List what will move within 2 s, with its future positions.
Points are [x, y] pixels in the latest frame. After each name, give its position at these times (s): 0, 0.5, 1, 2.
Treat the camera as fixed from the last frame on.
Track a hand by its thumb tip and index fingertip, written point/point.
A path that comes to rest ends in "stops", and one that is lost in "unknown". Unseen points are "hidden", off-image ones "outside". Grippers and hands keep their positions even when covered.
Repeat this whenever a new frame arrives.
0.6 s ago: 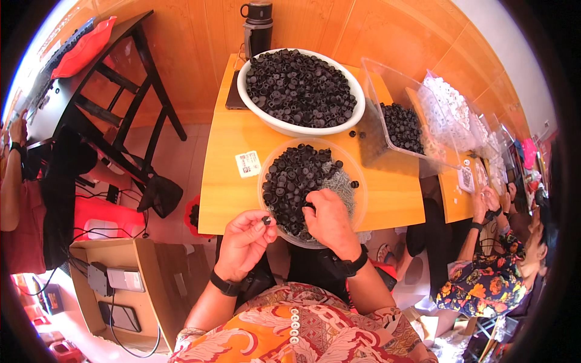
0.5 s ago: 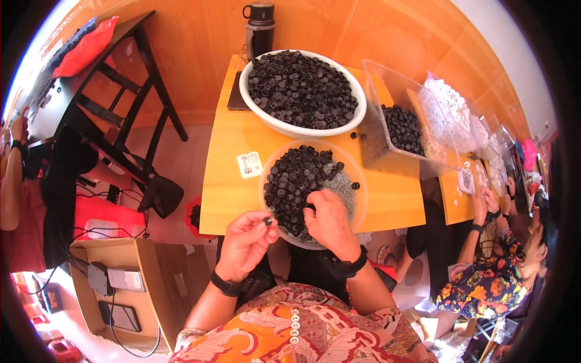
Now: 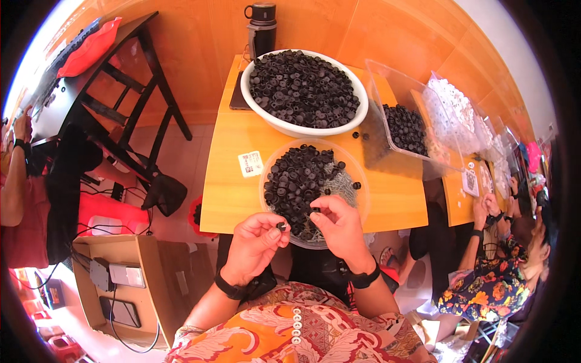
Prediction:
small black plastic cap with metal spring: [281, 226] [300, 230] stops
small black plastic cap: [315, 211] [310, 232] [311, 229] [312, 234]
left hand: [275, 232]/[279, 220] [292, 236]/[298, 223] stops
right hand: [313, 217]/[315, 206] [316, 237]/[313, 220] [315, 236]/[316, 220] [315, 241]/[314, 226]

